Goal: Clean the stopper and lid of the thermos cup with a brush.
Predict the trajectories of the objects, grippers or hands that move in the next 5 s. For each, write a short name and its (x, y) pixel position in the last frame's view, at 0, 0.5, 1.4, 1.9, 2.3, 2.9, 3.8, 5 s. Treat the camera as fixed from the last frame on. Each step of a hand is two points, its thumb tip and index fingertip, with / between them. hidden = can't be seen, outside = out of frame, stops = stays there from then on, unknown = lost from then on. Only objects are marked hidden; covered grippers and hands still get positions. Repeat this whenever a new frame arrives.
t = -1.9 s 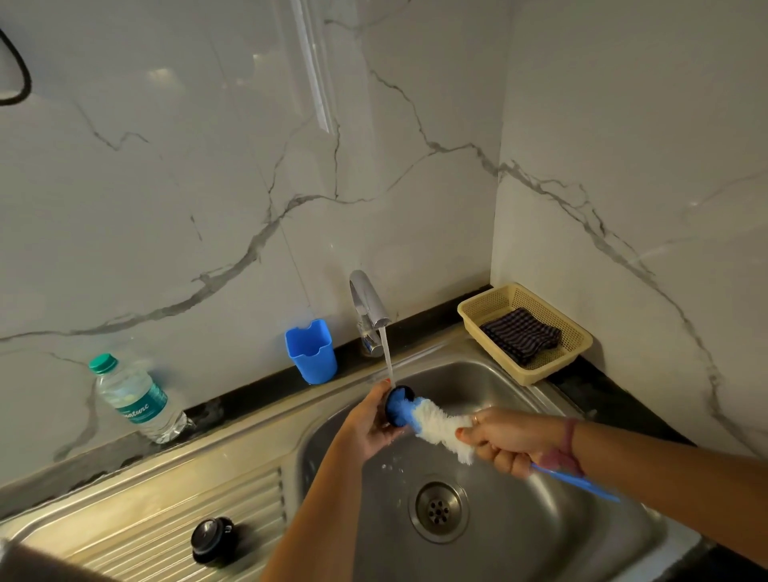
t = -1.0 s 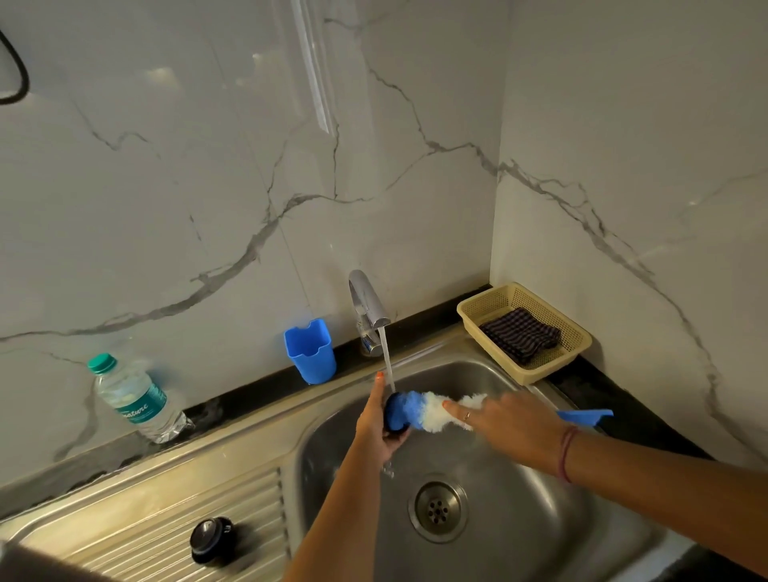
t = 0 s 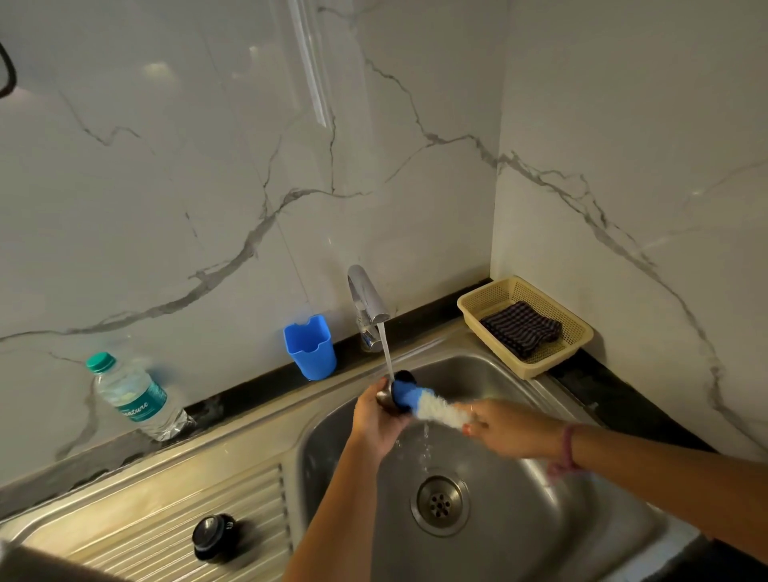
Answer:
blue and white bottle brush: (456, 416) (452, 420) (478, 420) (451, 423) (443, 428) (439, 426) (440, 410) (437, 407)
steel thermos lid: (395, 392) (391, 391) (384, 396) (399, 407) (392, 405) (390, 410) (390, 397) (388, 388)
left hand: (389, 384)/(400, 387) (386, 380)/(396, 382) (383, 378)/(383, 390) (395, 389)/(406, 390) (396, 405)/(399, 400) (395, 409)/(401, 402) (378, 387)/(387, 387) (380, 395)/(383, 385)
right hand: (469, 422)/(450, 400) (458, 417)/(445, 403) (496, 437)/(484, 412) (473, 444)/(462, 399) (468, 458)/(446, 409) (460, 447)/(443, 409) (453, 430)/(444, 401) (451, 424)/(446, 398)

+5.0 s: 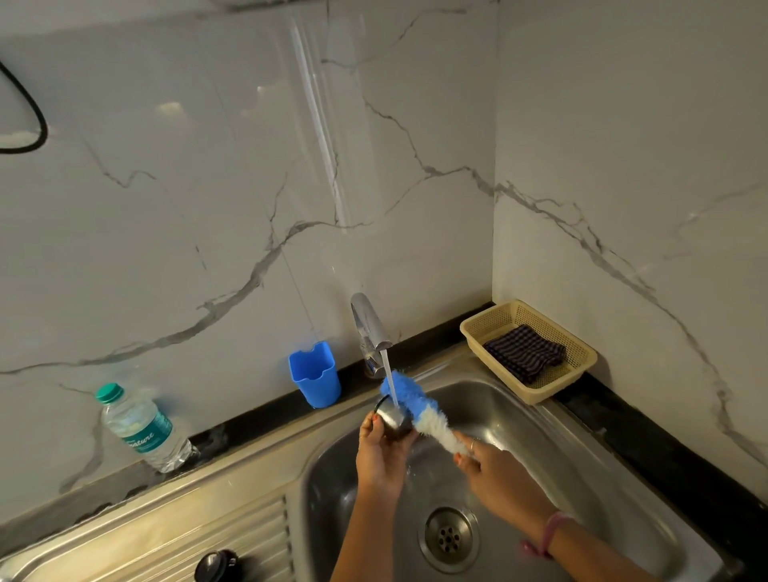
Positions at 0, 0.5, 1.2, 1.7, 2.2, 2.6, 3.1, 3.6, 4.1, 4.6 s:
blue and white bottle brush: (442, 434) (439, 445) (427, 448) (436, 439) (437, 437) (437, 432) (436, 448) (443, 446) (451, 436) (448, 439)
steel thermos lid: (392, 415) (382, 421) (386, 424) (388, 418) (386, 414) (387, 406) (393, 419) (400, 427) (403, 430) (397, 422)
left hand: (384, 422)/(387, 412) (379, 408)/(383, 409) (374, 400)/(394, 399) (387, 401)/(398, 401) (382, 400)/(391, 403) (378, 407)/(392, 413) (386, 420)/(405, 413) (393, 427)/(405, 421) (399, 428)/(406, 425) (388, 412)/(394, 411)
right hand: (456, 452)/(450, 425) (455, 466)/(450, 438) (452, 468)/(450, 432) (450, 461)/(446, 431) (448, 456)/(444, 428) (450, 457)/(448, 426) (450, 471)/(447, 438) (458, 472)/(452, 439) (465, 451)/(453, 424) (460, 464)/(454, 435)

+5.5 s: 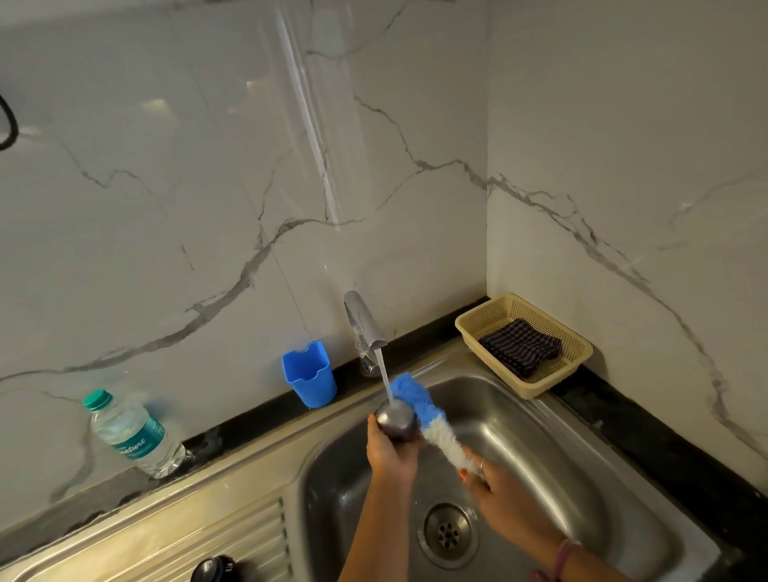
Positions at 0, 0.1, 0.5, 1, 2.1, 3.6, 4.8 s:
blue and white bottle brush: (449, 444) (446, 440) (443, 442) (452, 450) (450, 434) (457, 402) (465, 390)
left hand: (382, 413)/(395, 412) (387, 416)/(404, 416) (384, 421)/(401, 420) (383, 419)/(403, 412) (391, 414)/(393, 414) (412, 444)/(393, 400) (427, 454)/(412, 409)
right hand: (460, 472)/(456, 442) (457, 465)/(452, 436) (456, 469)/(451, 435) (465, 485)/(461, 446) (462, 452)/(453, 423) (497, 407)/(445, 400) (491, 380)/(446, 392)

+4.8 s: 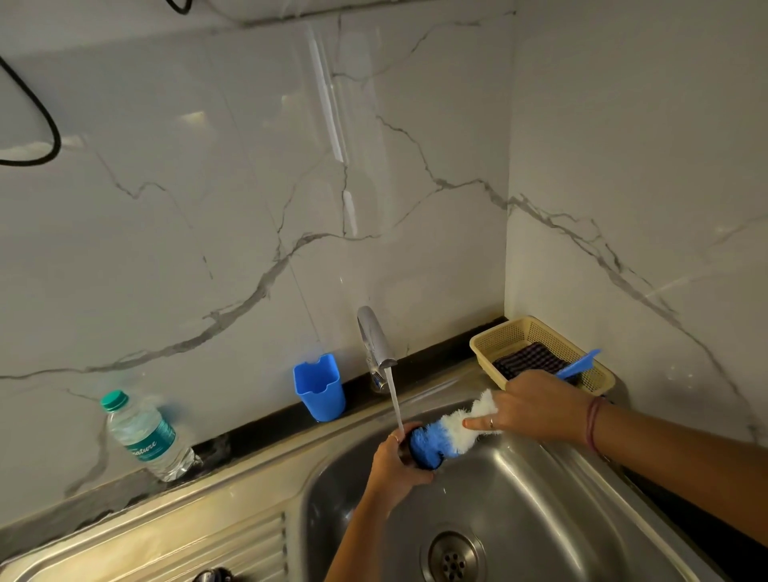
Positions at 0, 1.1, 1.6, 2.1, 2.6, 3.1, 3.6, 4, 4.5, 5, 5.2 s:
blue and white bottle brush: (476, 415) (529, 428) (535, 472) (524, 486) (507, 490) (510, 487) (516, 484) (517, 484) (527, 506) (502, 548) (488, 566)
steel thermos lid: (412, 448) (395, 446) (400, 451) (398, 453) (400, 428) (395, 423) (403, 412) (402, 426) (398, 468) (379, 529) (370, 548)
left hand: (434, 479)/(421, 429) (414, 471)/(391, 425) (419, 471)/(398, 421) (406, 476)/(399, 427) (417, 452)/(394, 404) (409, 447)/(370, 376) (412, 436)/(384, 380) (413, 457)/(394, 395) (418, 495)/(391, 443) (404, 554)/(374, 499) (396, 571)/(353, 497)
right hand: (504, 407)/(456, 416) (554, 443)/(530, 416) (552, 494)/(538, 459) (540, 507)/(530, 476) (521, 511)/(512, 480) (524, 506)/(518, 475) (529, 502)/(520, 471) (533, 503)/(524, 473) (543, 527)/(533, 491) (517, 577)/(503, 534) outside/(490, 552)

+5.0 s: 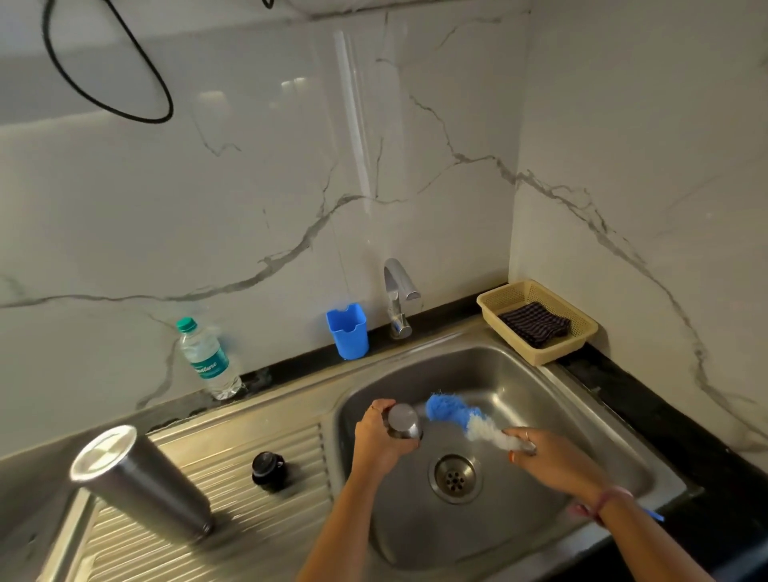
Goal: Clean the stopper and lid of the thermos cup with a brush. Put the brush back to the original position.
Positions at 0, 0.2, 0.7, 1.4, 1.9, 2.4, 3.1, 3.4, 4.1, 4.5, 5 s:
blue and white bottle brush: (497, 437) (486, 448) (449, 462) (420, 468) (418, 475) (432, 458) (468, 446) (455, 426) (467, 400) (471, 374) (478, 371)
steel thermos lid: (402, 421) (396, 432) (337, 476) (276, 521) (274, 528) stops
left hand: (420, 445)/(396, 407) (414, 455)/(380, 405) (355, 504)/(331, 461) (303, 540)/(270, 499) (302, 544)/(268, 506) (302, 499)/(288, 473) (361, 476)/(354, 455) (378, 469)/(369, 447) (394, 468)/(385, 449) (395, 469)/(384, 452) (401, 476)/(390, 458)
right hand: (508, 454)/(498, 429) (497, 465)/(488, 441) (458, 486)/(454, 462) (435, 498)/(435, 484) (442, 497)/(438, 496) (447, 469)/(447, 456) (497, 461)/(497, 471) (508, 467)/(489, 449) (515, 418)/(499, 404) (522, 402)/(509, 376) (526, 392)/(512, 375)

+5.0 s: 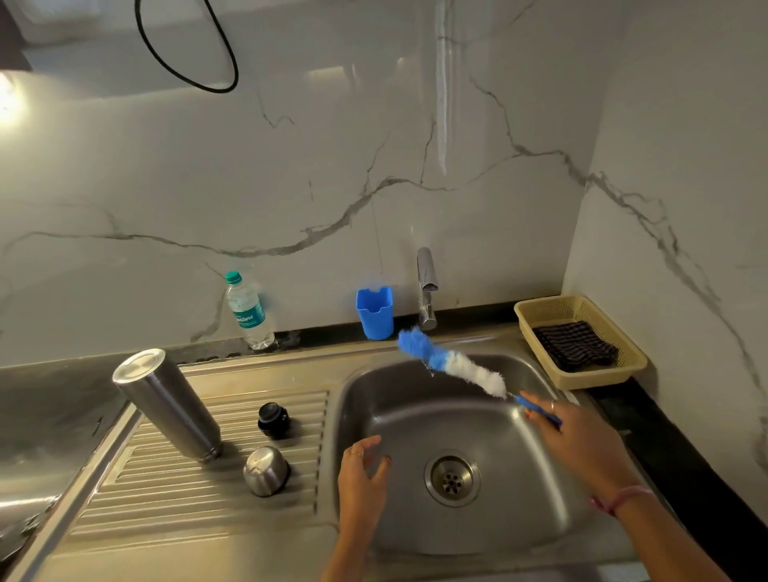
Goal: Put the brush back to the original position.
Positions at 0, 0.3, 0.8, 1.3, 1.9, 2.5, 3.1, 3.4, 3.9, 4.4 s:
blue and white bottle brush: (482, 377) (475, 371) (453, 381) (461, 411) (447, 395) (434, 401) (408, 350) (396, 320) (378, 229) (373, 241)
left hand: (385, 458)/(378, 439) (374, 455)/(367, 435) (359, 448)/(355, 429) (352, 443)/(347, 422) (351, 420)/(344, 399) (405, 420)/(405, 380) (400, 379)/(393, 361) (396, 351)/(388, 337) (356, 345)/(340, 325) (356, 363)/(346, 348)
right hand: (527, 411)/(519, 390) (515, 407)/(511, 401) (496, 412)/(496, 395) (496, 439)/(496, 429) (483, 426)/(486, 428) (467, 394)/(476, 390) (426, 326)/(445, 312) (388, 298)/(391, 285) (373, 206)/(386, 200) (371, 220)/(381, 214)

